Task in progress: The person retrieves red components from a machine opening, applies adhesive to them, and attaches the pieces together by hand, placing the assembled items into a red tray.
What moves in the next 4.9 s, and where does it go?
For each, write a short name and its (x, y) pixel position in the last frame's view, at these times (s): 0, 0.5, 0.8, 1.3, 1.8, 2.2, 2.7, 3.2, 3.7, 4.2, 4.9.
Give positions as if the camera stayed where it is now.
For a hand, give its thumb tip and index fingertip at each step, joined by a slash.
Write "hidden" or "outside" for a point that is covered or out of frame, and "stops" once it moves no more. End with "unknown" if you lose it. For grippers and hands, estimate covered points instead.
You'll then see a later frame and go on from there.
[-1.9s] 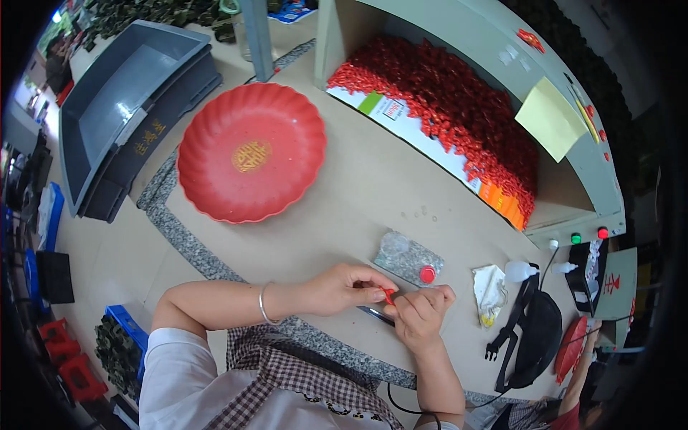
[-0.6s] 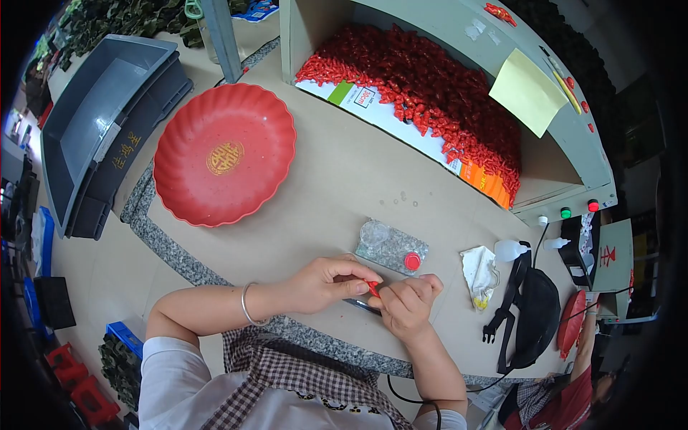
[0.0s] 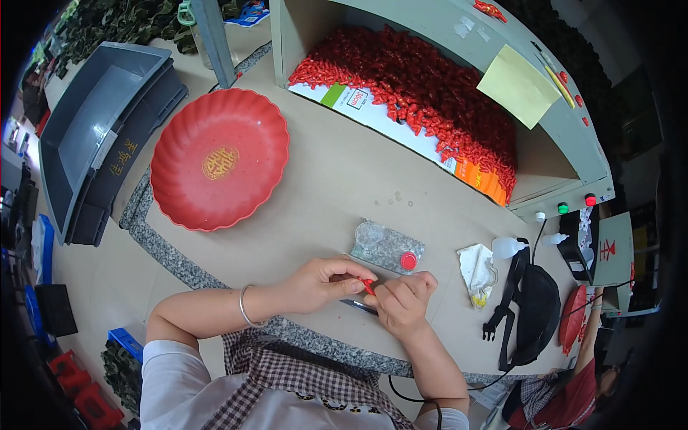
red plastic toy figure: (368, 286) (367, 286) (367, 275) (361, 269) (234, 169) (208, 161) stops
left hand: (359, 288)/(373, 279) (364, 293)/(382, 276) (363, 286)/(377, 269) (360, 282)/(374, 263) (252, 187)/(254, 153) (361, 132)/(370, 112) (379, 103)/(377, 93) (341, 69)/(335, 72) (338, 80)/(337, 78) (361, 87)/(362, 92) (335, 220)/(346, 217)
right hand: (363, 298)/(378, 292) (366, 299)/(380, 296) (385, 300)/(396, 294) (440, 284)/(440, 281) (447, 287)/(450, 278) (443, 287)/(445, 279) (446, 289)/(449, 281) (442, 290)/(445, 283) (444, 291)/(452, 281) (444, 295)/(454, 285) (488, 256)/(491, 246)

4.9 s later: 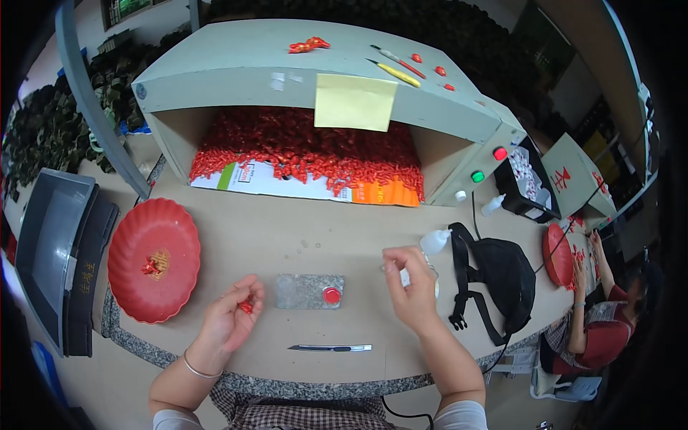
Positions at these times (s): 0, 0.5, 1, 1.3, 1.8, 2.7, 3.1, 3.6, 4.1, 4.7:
red plastic toy figure: (245, 307) (242, 296) (261, 315) (264, 318) (285, 339) (286, 329) (290, 329) (291, 333) (289, 335) (285, 335)
small red plastic limb: hidden hidden hidden (378, 284) (324, 332) (319, 326) (351, 303) (339, 299) stops
left hand: (244, 284)/(254, 279) (244, 299)/(251, 281) (265, 325)/(273, 308) (279, 327)/(283, 317) (301, 343)/(307, 342) (291, 334)/(306, 324) (292, 333)/(305, 326) (287, 324)/(300, 322) (286, 325)/(299, 319) (283, 323)/(299, 315)
right hand: (391, 264)/(388, 254) (355, 188)/(356, 183) (373, 205)/(372, 205) (379, 285)/(375, 280) (325, 323)/(325, 325) (325, 325)/(322, 321) (354, 308)/(355, 305) (351, 305)/(344, 301) (349, 305)/(340, 300) (350, 308)/(337, 300)

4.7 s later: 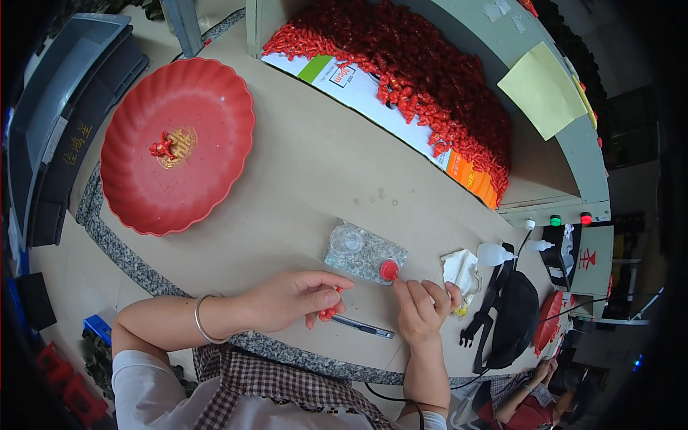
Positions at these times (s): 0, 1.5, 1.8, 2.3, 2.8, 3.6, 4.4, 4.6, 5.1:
red plastic toy figure: (328, 309) (342, 301) (346, 303) (346, 305) (345, 306) (341, 306) (334, 293) (345, 305) (345, 304)
small red plastic limb: (394, 278) (417, 296) (371, 314) (357, 316) (355, 314) (358, 329) stops
left hand: (334, 295)/(352, 286) (337, 304)/(351, 292) (340, 308)/(352, 295) (337, 314)/(351, 299) (337, 313)/(346, 299) (329, 300)/(331, 287) stops
right hand: (405, 297)/(399, 284) (419, 303)/(421, 302) (377, 323)/(381, 322) (363, 321)/(361, 319) (357, 318)/(361, 316) (368, 323)/(369, 320) unknown

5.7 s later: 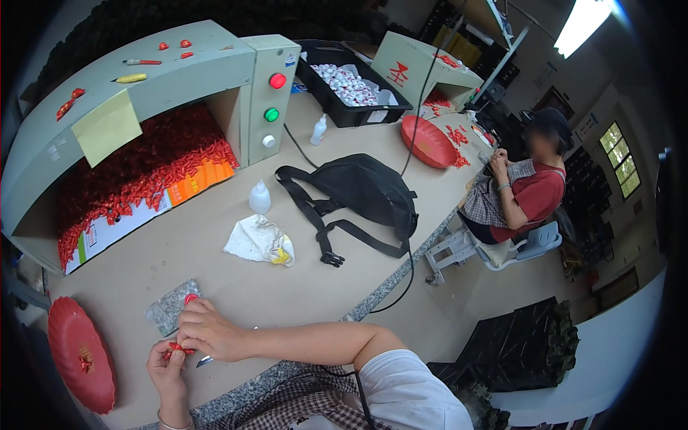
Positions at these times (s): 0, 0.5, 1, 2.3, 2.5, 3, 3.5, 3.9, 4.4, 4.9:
red plastic toy figure: (176, 347) (177, 349) (172, 350) (163, 348) (160, 349) (155, 348) (151, 346) (138, 346) (171, 357) (176, 358)
small red plastic limb: (188, 352) (181, 350) (177, 350) (155, 343) (151, 344) (148, 341) hidden hidden hidden hidden
slim metal utility knife: (206, 360) (206, 360) (206, 360) hidden hidden (211, 354) (217, 352) (226, 336) stops
left hand: (180, 351)/(175, 344) (182, 356)/(177, 345) (178, 357)/(172, 344) (157, 347)/(161, 334) (153, 348)/(156, 334) (151, 345)/(153, 333) (154, 347)/(154, 335) (142, 345)/(141, 336) (178, 356)/(183, 349) (186, 359)/(184, 351)
right hand: (186, 346)/(189, 341) (185, 348)/(181, 345) (181, 351)/(177, 347) (188, 361)/(174, 356) (190, 362)/(178, 359) (202, 352)/(188, 346) (204, 355)/(186, 343) (203, 375)/(186, 371) (185, 352)/(174, 345) (190, 356)/(186, 346)

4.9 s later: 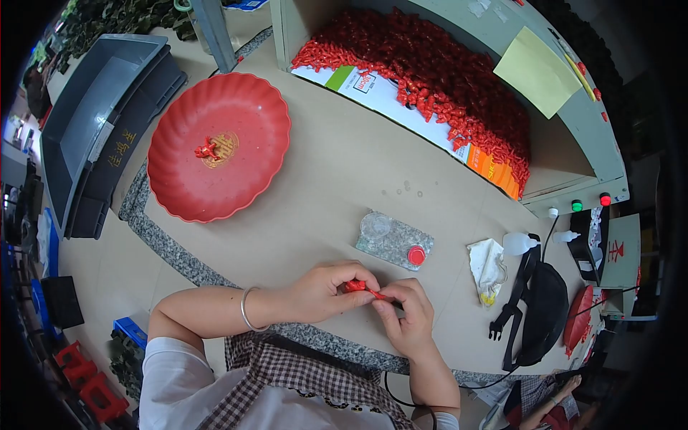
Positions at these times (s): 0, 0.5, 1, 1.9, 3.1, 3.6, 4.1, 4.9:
red plastic toy figure: (355, 286) (362, 280) (365, 280) (367, 284) (371, 283) stops
small red plastic limb: (380, 297) (441, 271) (427, 258) (425, 256) (410, 300) (382, 300) (377, 297) (376, 292)
left hand: (366, 298)/(372, 290) (369, 294)/(378, 284) (366, 290)/(377, 282) (367, 293)/(378, 285) (364, 279)/(383, 274) (367, 288)/(384, 281) stops
right hand: (374, 301)/(384, 293) (451, 267)/(446, 278) (436, 247)/(435, 265) (433, 246)/(431, 263) (415, 303)/(419, 304) (378, 308)/(389, 303) (375, 301)/(386, 300) (375, 296)/(385, 296)

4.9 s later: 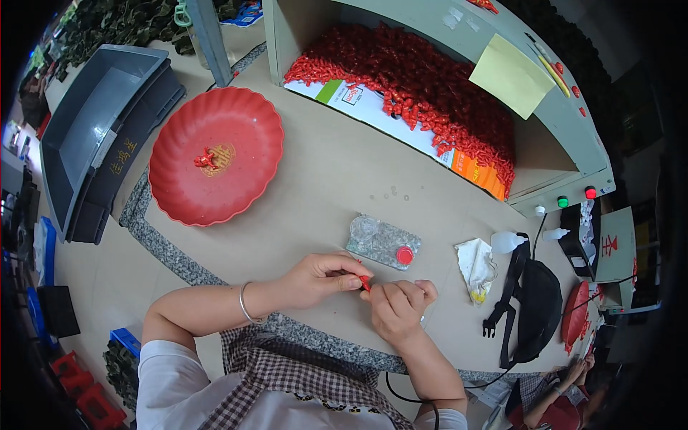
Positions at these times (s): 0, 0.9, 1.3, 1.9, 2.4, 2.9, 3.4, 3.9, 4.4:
left hand: (355, 283)/(368, 277) (353, 276)/(362, 268) (351, 273)/(356, 264) (354, 275)/(362, 266) (355, 276)/(363, 267) (354, 275)/(360, 267) (354, 277)/(363, 270) (354, 282)/(367, 274) (354, 283)/(370, 269)
right hand: (365, 292)/(374, 291) (378, 298)/(378, 296) stops

